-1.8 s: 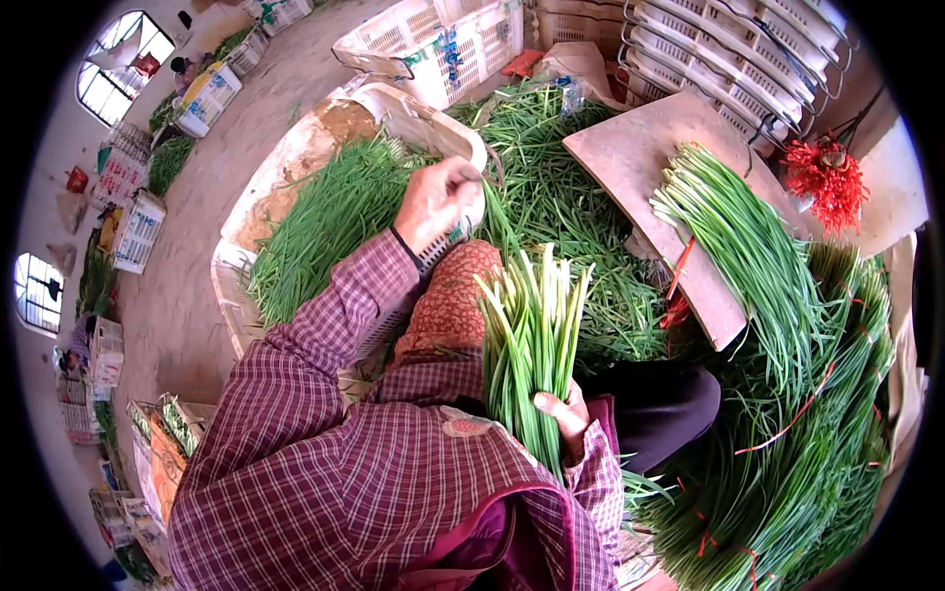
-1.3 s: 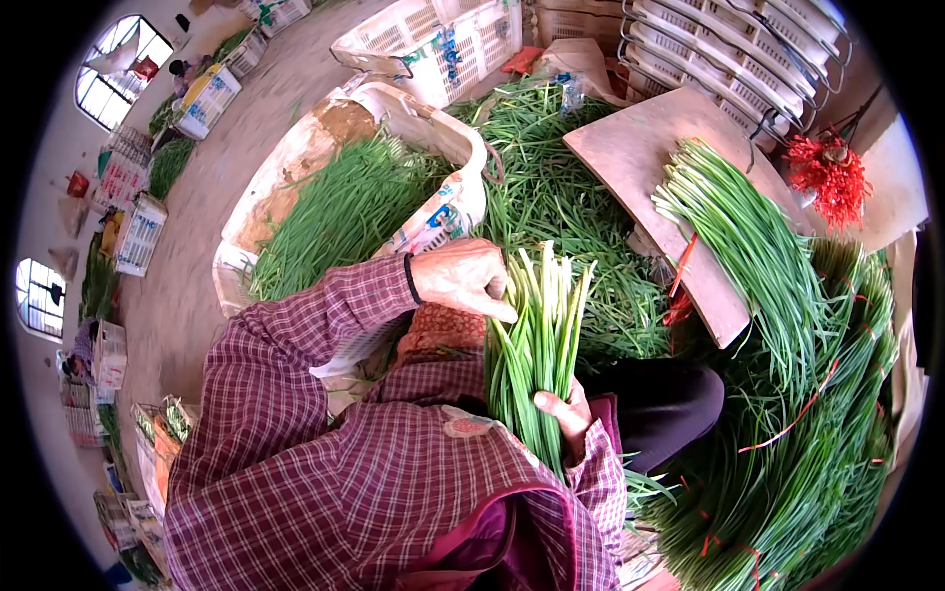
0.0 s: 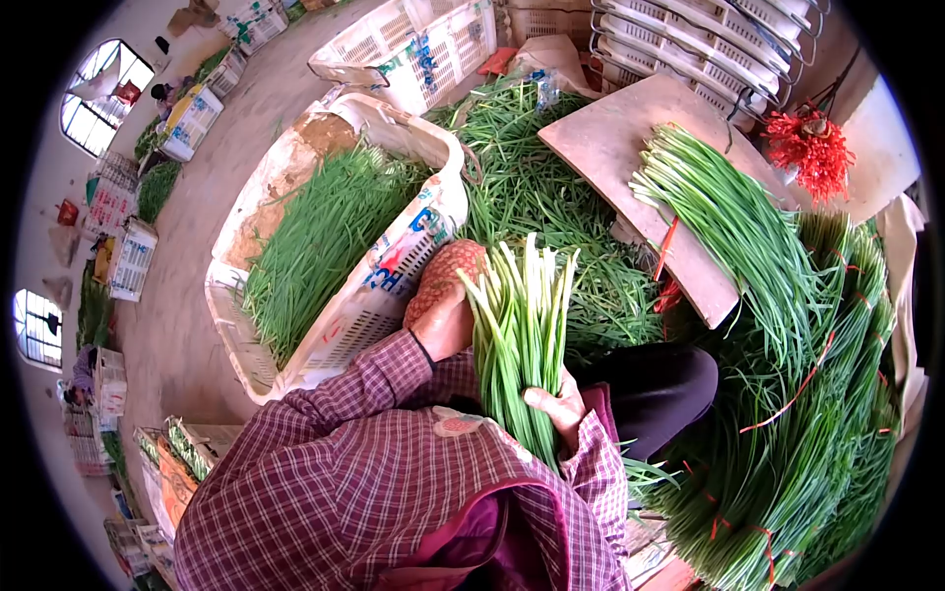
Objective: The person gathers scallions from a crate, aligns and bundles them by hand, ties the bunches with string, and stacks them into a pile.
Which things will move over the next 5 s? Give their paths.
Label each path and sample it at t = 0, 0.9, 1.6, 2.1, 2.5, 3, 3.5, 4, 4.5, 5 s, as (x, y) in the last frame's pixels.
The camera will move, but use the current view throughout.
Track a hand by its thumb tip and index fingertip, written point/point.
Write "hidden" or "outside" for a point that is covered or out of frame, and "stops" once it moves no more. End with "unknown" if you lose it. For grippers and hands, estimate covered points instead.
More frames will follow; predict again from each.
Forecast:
handful of scallions: (521, 352) (528, 351) (539, 367) (539, 385) (369, 95) (353, 70) (350, 107) (429, 248) (427, 248) (437, 250)
left hand: (459, 282)/(497, 268) (516, 285)/(563, 261) (518, 292)/(567, 291) (561, 338)/(585, 320) outside outside (514, 161)/(522, 147) (516, 339)/(510, 335) (522, 348)/(514, 340) (510, 350)/(499, 349)
right hand: (522, 395)/(527, 351) (556, 378)/(592, 327) (518, 277)/(522, 266) (506, 257)/(513, 186) (543, 260)/(571, 175) (585, 259)/(595, 236) (550, 270)/(566, 224) (555, 317)/(559, 297) (548, 312)/(553, 297) (435, 271)/(444, 271)

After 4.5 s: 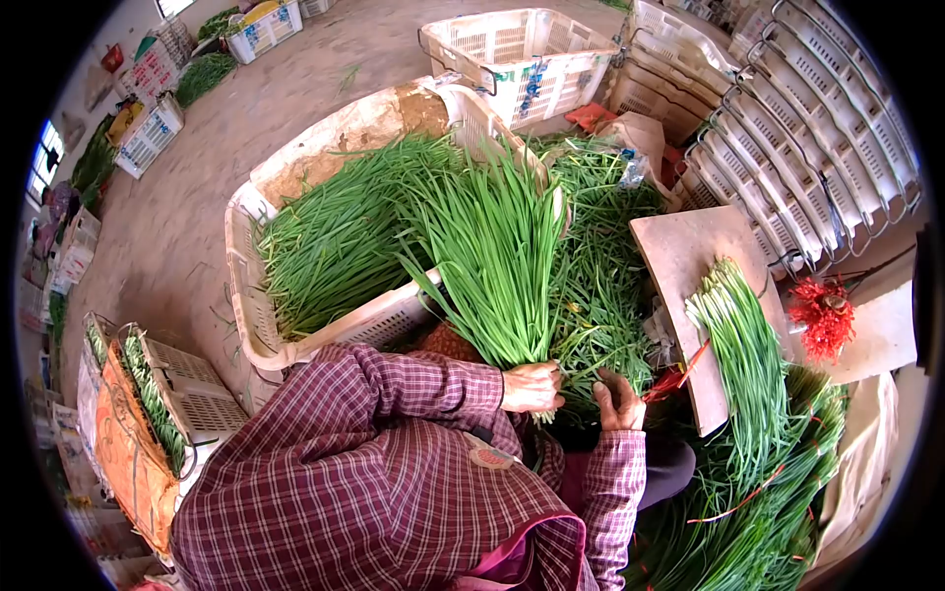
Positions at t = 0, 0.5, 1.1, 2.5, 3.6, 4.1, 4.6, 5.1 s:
handful of scallions: (498, 281) (500, 284) (497, 223) (482, 251) (465, 266) (461, 275) (491, 282) (708, 295)
left hand: (552, 405)/(547, 395) (533, 400)/(525, 396) (530, 406)/(522, 400) (531, 410)/(523, 402) (533, 409)/(528, 398) (530, 415)/(525, 407) (522, 417)/(519, 412) (724, 325)/(731, 305)
right hand: (598, 387)/(604, 374) (541, 326)/(544, 327) (442, 239)/(449, 231) (473, 214)/(478, 218) (447, 202)/(450, 204) (428, 217)/(441, 212) (613, 209)/(616, 205) (674, 352)/(754, 299)

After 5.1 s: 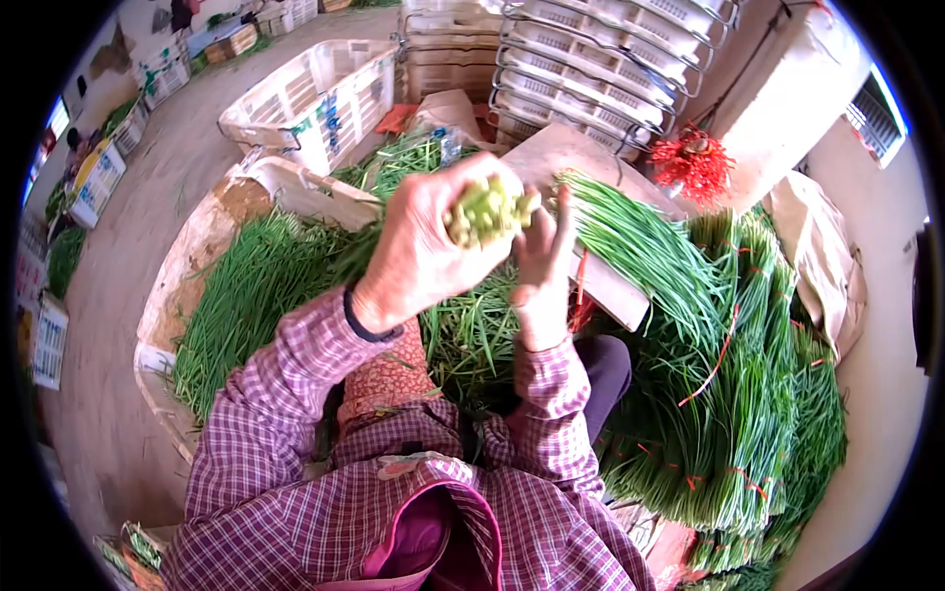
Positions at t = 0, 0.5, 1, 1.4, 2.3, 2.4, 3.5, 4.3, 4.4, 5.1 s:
handful of scallions: (484, 219) (825, 213) (638, 208) hidden hidden hidden hidden hidden hidden hidden
large scallion bundle: (638, 244) (638, 244) (638, 244) (617, 233) (615, 230) (616, 230) (623, 224) (626, 220) stops
left hand: (520, 233)/(514, 213) (859, 176)/(851, 146) (622, 172)/(626, 170) (587, 137)/(588, 134) (572, 195)/(562, 191) (574, 195)/(564, 190) (578, 171)/(573, 168) (586, 178)/(578, 176) (584, 170)/(577, 169) (568, 173)/(559, 132)
right hand: (499, 284)/(568, 191) (783, 246)/(855, 217) (646, 240)/(653, 192) (617, 234)/(618, 187) (616, 232)/(628, 195) (616, 232)/(628, 195) (624, 193)/(624, 180) (614, 206)/(622, 183) stops

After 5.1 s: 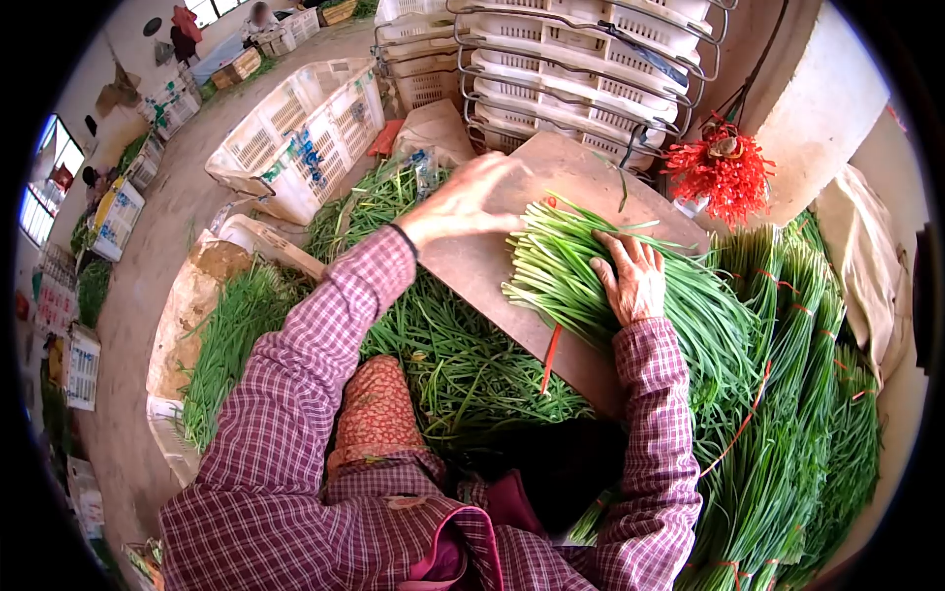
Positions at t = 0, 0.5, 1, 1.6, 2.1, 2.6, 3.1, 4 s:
large scallion bundle: (613, 276) (631, 286) (629, 290) (645, 298) (652, 295) stops
red tying string: (551, 356) (551, 356) (551, 356) (573, 329) (588, 276) (587, 278) (586, 283) (575, 293)
left hand: (517, 227)/(510, 163) (581, 302)/(593, 214) (488, 212)/(507, 159) (557, 324)/(609, 244) (563, 273)/(578, 221) (517, 352)/(515, 346) (608, 236)/(598, 232) (558, 220)/(547, 202)
right hand: (595, 262)/(605, 232) (596, 288)/(613, 242) (613, 314)/(617, 299) (579, 342)/(584, 335) (604, 246)/(613, 238) (602, 255)/(610, 251) (602, 265)/(609, 258) (598, 273)/(602, 263)

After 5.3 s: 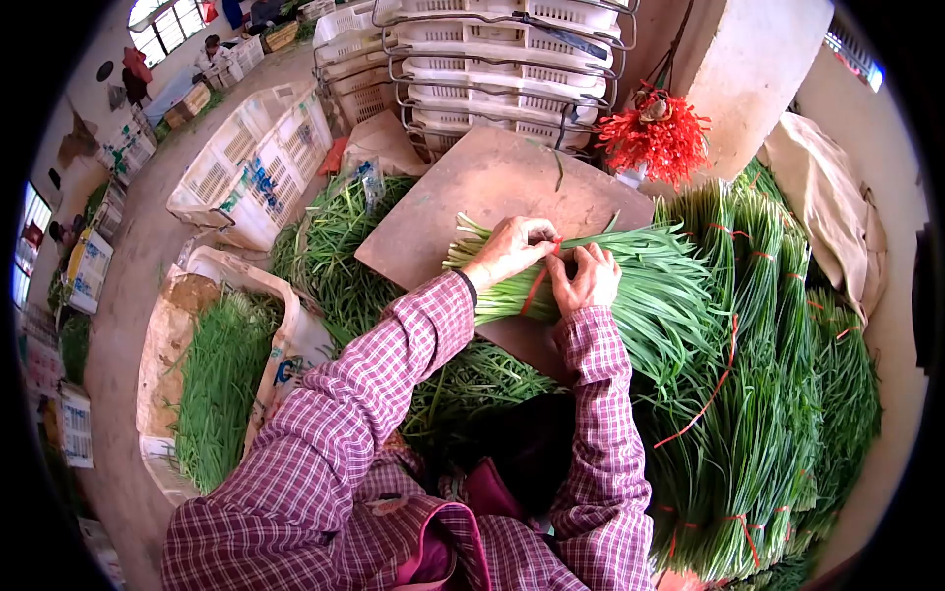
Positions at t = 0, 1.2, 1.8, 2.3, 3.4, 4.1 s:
large scallion bundle: (613, 281) (617, 283) (620, 287) (628, 302) (597, 319) (616, 333)
red tying string: (537, 284) (537, 288) (532, 304) (541, 286) hidden hidden
left hand: (551, 246)/(553, 243) (540, 257)/(550, 251) (544, 297)/(552, 254) (522, 319)/(551, 236) (541, 235)/(537, 216) (528, 261)/(523, 252)
right hand: (550, 258)/(562, 262) (546, 265)/(561, 262) (547, 265)/(562, 261) (562, 254)/(567, 252) (546, 218)/(550, 216) (559, 224)/(565, 227)

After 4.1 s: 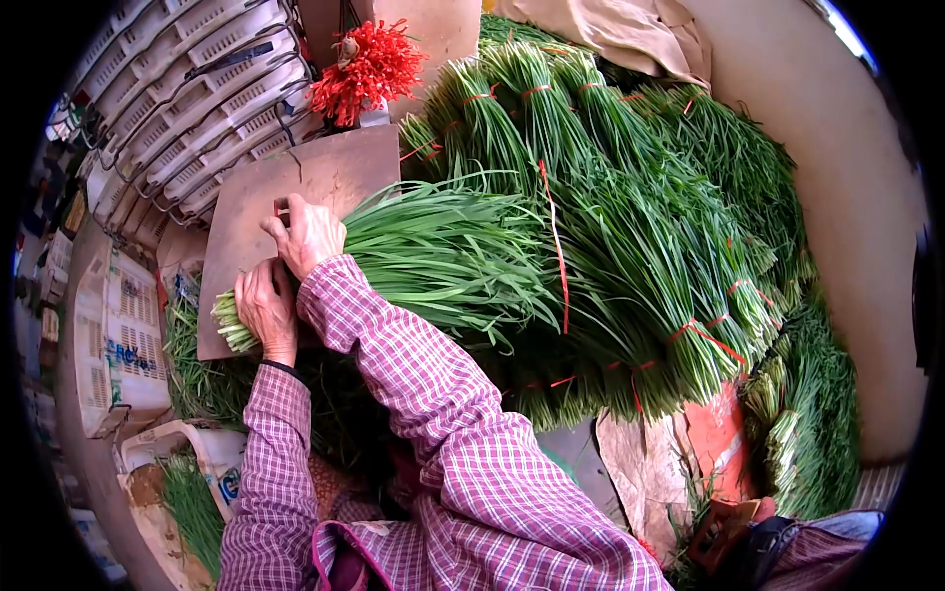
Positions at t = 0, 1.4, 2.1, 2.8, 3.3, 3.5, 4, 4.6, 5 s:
large scallion bundle: (399, 263) (128, 313) (204, 196) (310, 275) (315, 269) (330, 272) (382, 258) stops
red tying string: hidden (211, 411) (269, 279) (306, 275) (254, 307) (274, 307) (248, 232) (238, 281) (290, 315)
left hand: (279, 267)/(273, 263) (96, 325)/(125, 271) (256, 327)/(214, 263) (269, 310)/(238, 236) (258, 360)/(246, 289) (272, 365)/(252, 290) (307, 330)/(272, 289) (303, 314)/(274, 292) (300, 328)/(275, 289)
right hand: (272, 221)/(285, 217) (209, 355)/(209, 362) (276, 239)/(273, 241) (296, 289)/(296, 290) (228, 256)/(229, 260) (251, 256)/(251, 259) (251, 240)/(254, 243) (235, 287)/(241, 289) (277, 383)/(279, 371)

